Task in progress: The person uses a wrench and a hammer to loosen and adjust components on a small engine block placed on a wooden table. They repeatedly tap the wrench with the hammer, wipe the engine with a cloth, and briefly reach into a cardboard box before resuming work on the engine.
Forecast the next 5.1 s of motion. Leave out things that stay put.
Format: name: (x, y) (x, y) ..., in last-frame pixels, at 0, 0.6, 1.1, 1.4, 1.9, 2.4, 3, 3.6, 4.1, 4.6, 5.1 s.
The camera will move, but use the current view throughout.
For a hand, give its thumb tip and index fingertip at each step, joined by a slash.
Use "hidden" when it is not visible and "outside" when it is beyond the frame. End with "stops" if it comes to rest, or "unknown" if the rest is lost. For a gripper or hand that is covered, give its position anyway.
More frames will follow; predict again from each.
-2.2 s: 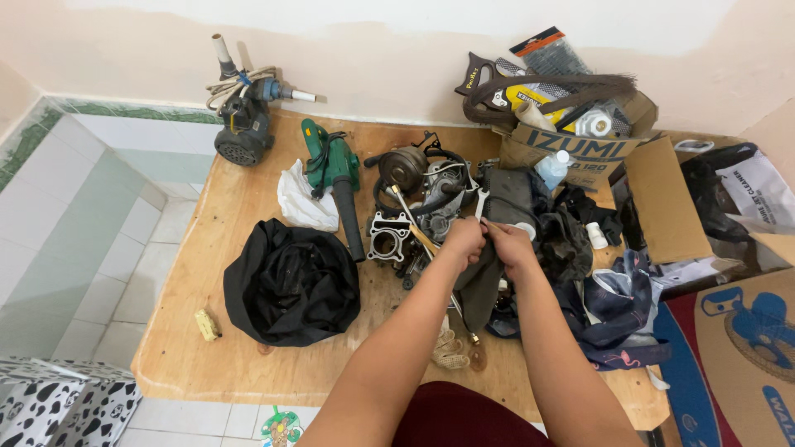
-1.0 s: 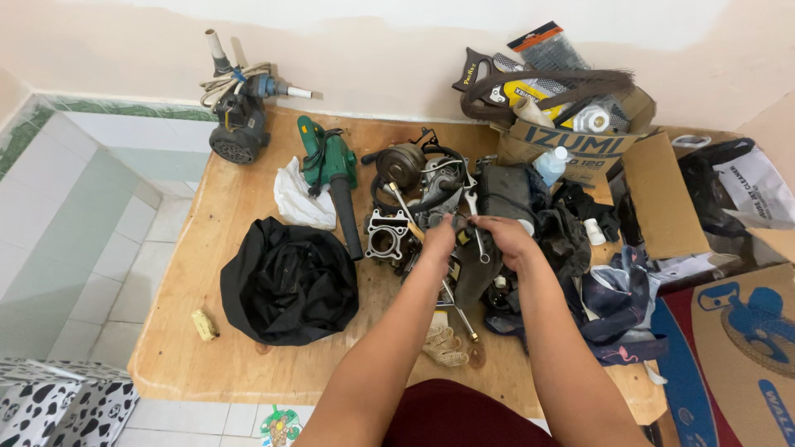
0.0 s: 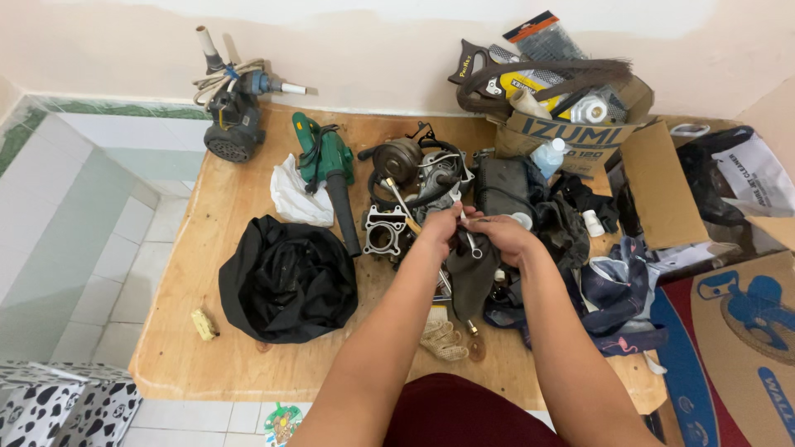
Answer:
silver combination wrench: (466, 226) (460, 211) (454, 212) (442, 207) (440, 208) (435, 203) (435, 202) (441, 214) (461, 233) (451, 231) (453, 225)
dark olive cloth with yellow patches: (472, 273) (475, 269) (484, 253) (496, 259) (495, 262) (490, 254) (479, 262) (474, 247) (478, 240) (498, 243) (489, 242)
left hand: (458, 202)/(473, 211) (451, 201)/(466, 202) (447, 201)/(458, 205) (436, 198)/(449, 204) (436, 200)/(447, 205) (431, 194)/(443, 200) (432, 194)/(444, 199) (438, 201)/(449, 211) (461, 219)/(468, 234) (456, 221)/(460, 236) (458, 217)/(461, 233)
right hand: (470, 223)/(462, 226) (473, 221)/(466, 225) (468, 211)/(469, 206) (466, 225)/(470, 219) (463, 224)/(469, 220) (463, 228)/(467, 214) (460, 229)/(470, 214) (482, 200)/(477, 197) (472, 192)/(472, 190) (461, 215)/(474, 202) (470, 200)/(467, 201)

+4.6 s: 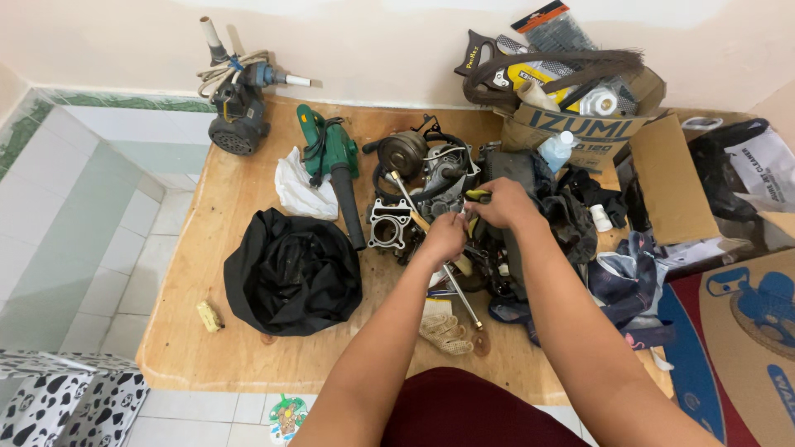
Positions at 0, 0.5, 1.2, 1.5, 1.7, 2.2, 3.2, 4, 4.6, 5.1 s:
silver combination wrench: (457, 223) (459, 217) (462, 217) (463, 217) (463, 216) (461, 200) (456, 212) (454, 214) (455, 206) (450, 213)
dark olive cloth with yellow patches: (504, 236) (495, 235) (486, 237) (486, 224) (483, 225) (477, 236) (484, 239) (485, 240) (475, 237) (483, 239)
left hand: (462, 214)/(466, 229) (464, 209)/(467, 226) (467, 213)/(465, 229) (465, 207)/(463, 224) (466, 206)/(462, 222) (464, 190)/(468, 211) (463, 198)/(471, 216) (459, 205)/(469, 221) (464, 202)/(462, 197) (457, 205)/(459, 203)
right hand: (468, 207)/(480, 195) (477, 192)/(474, 193) (483, 186)/(480, 194) (492, 180)/(488, 178) (488, 180)/(482, 182) (479, 191)/(473, 194) (464, 187)/(469, 182) (466, 186)/(470, 183) (473, 173)/(477, 173) (455, 185)/(460, 182)

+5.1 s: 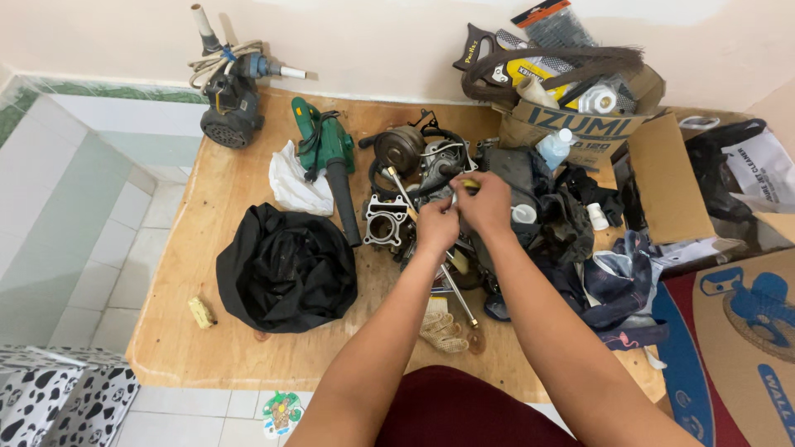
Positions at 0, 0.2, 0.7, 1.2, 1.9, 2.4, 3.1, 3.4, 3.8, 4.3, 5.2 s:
left hand: (456, 204)/(458, 201) (455, 205)/(457, 203) (460, 205)/(454, 199) (463, 211)/(459, 209) (465, 208)/(460, 202) (461, 211)/(458, 207) (464, 216)/(461, 210) (462, 215)/(457, 213) (461, 214)/(457, 215) (463, 221)/(460, 216) (461, 214)/(457, 214)
right hand: (454, 183)/(459, 180) (449, 189)/(457, 185) (462, 183)/(467, 181) (461, 194)/(466, 189) (469, 188)/(471, 191) (495, 176)/(485, 184) (489, 184)/(472, 195) (466, 195)/(469, 200) (482, 185)/(473, 199) (481, 189)/(477, 207) (495, 186)/(498, 187)

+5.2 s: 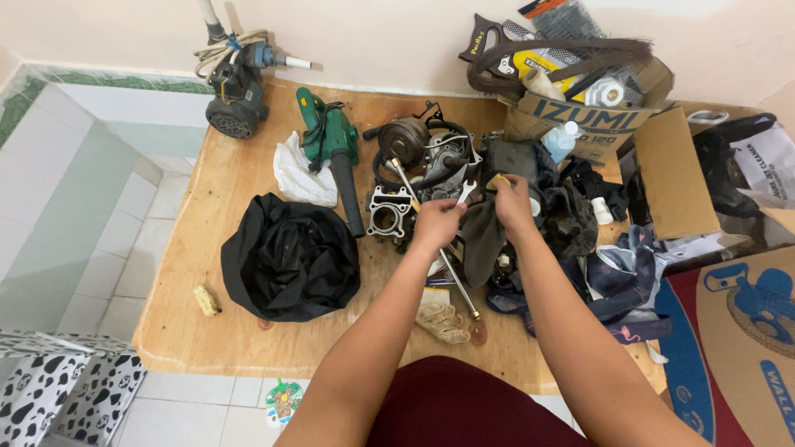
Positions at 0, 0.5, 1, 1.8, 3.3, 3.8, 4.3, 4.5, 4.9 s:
silver combination wrench: (456, 207) (457, 208) (451, 212) (455, 204) (459, 193) (457, 191) (474, 200) (471, 196) (467, 200)
dark olive cloth with yellow patches: (482, 236) (473, 235) (476, 237) (476, 230) (487, 231) (514, 221) (472, 262) (474, 252) (485, 231)
left hand: (464, 205)/(460, 205) (464, 203)/(466, 204) (460, 209)/(453, 205) (453, 196)/(456, 215) (452, 191)/(461, 216) (451, 195)/(461, 215) (469, 200)/(481, 217) (469, 200)/(480, 215) (469, 204)/(472, 217)
right hand: (499, 178)/(502, 178) (480, 182)/(475, 179) (476, 187)/(470, 190) (490, 180)/(477, 188) (506, 177)/(500, 186) (562, 172)/(537, 176) (474, 187)/(467, 198) (471, 188)/(468, 194) (498, 178)/(496, 182)

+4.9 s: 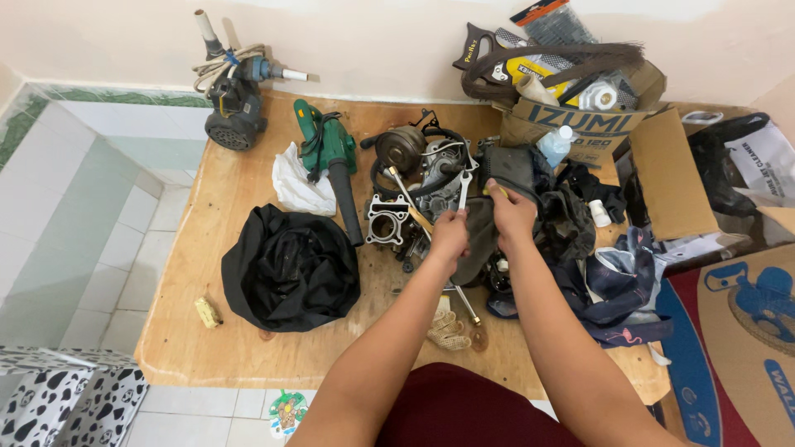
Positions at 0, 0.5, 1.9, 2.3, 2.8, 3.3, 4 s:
silver combination wrench: (461, 205) (466, 208) (435, 201) (442, 197) (431, 188) (427, 189) (430, 181)
dark olive cloth with yellow patches: (479, 236) (473, 251) (466, 271) (455, 261) (462, 270) (455, 271) (476, 257)
left hand: (463, 209)/(466, 222) (467, 212)/(473, 224) (429, 184)/(441, 186) (433, 186)/(442, 181) (425, 176)/(432, 178) (420, 177)/(432, 185) (428, 169)/(438, 178)
right hand: (491, 182)/(489, 186) (475, 184)/(471, 198) (452, 224)/(451, 232) (461, 207)/(450, 219) (451, 215)/(452, 233) (485, 203)/(469, 225) (461, 207)/(465, 198)

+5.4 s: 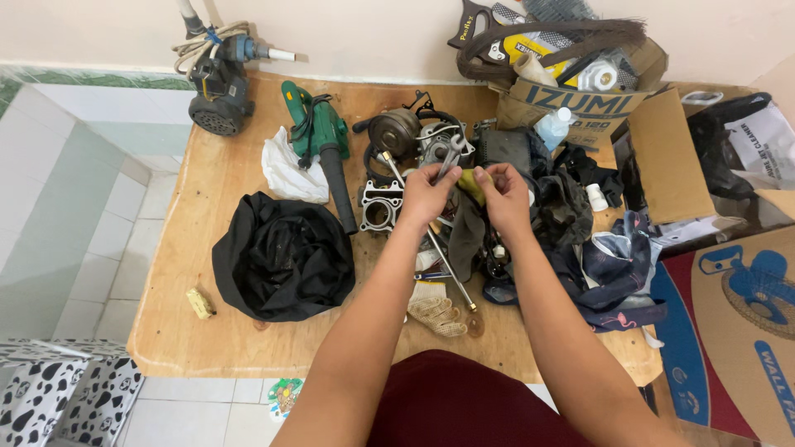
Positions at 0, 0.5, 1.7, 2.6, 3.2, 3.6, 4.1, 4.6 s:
silver combination wrench: (443, 169) (448, 156) (414, 157) (428, 168) (453, 189) (451, 196) (461, 203) (461, 196)
dark olive cloth with yellow patches: (468, 226) (463, 224) (473, 242) (476, 238) (475, 238) (478, 242) (477, 241) (476, 236)
left hand: (458, 171)/(457, 174) (466, 162)/(467, 164) (403, 133)/(413, 156) (410, 150)/(393, 135) (460, 193)/(465, 182) (469, 197)/(469, 189) (475, 206)/(478, 205) (478, 200)/(479, 192)
right hand: (481, 173)/(483, 177) (464, 179)/(467, 158) (454, 187)/(458, 194) (470, 188)/(471, 185) (472, 187)/(472, 175) (475, 191)/(473, 184) (493, 176)/(490, 174) (498, 166)/(494, 160)

